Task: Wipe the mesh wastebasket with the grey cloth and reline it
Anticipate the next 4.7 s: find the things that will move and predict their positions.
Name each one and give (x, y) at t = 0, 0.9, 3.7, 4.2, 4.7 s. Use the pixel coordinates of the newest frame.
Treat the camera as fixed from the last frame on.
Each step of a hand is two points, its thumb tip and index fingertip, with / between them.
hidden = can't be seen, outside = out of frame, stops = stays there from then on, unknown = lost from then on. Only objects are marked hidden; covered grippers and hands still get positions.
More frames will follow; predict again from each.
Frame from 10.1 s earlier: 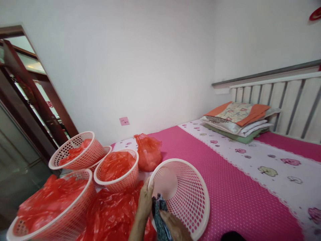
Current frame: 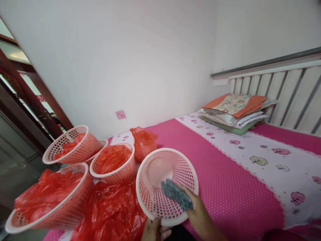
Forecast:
pink mesh wastebasket: (167, 184) (171, 189) (168, 190) (166, 189) (170, 193)
grey cloth: (176, 193) (159, 186) (173, 222) (211, 233) (209, 217)
left hand: (161, 214)/(159, 214) (162, 220)/(160, 214) (153, 207)/(160, 216) (151, 210)/(153, 209) (156, 212)/(153, 221)
right hand: (184, 206)/(172, 186) (161, 198)/(154, 188) outside (219, 228)/(207, 214) (202, 205)/(199, 199)

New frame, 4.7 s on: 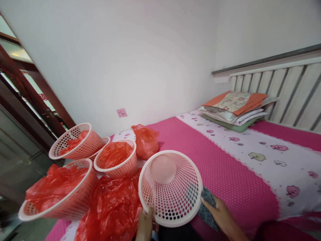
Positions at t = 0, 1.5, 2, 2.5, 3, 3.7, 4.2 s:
grey cloth: (207, 207) (164, 171) (161, 180) (162, 182) (163, 188) (163, 197) hidden
left hand: (157, 203)/(155, 211) (175, 215)/(174, 208) unknown
right hand: (201, 196)/(198, 191) (170, 177)/(163, 169) (160, 189)/(157, 181) (164, 191)/(158, 186) (165, 197)/(158, 190) (162, 215)/(157, 201) unknown

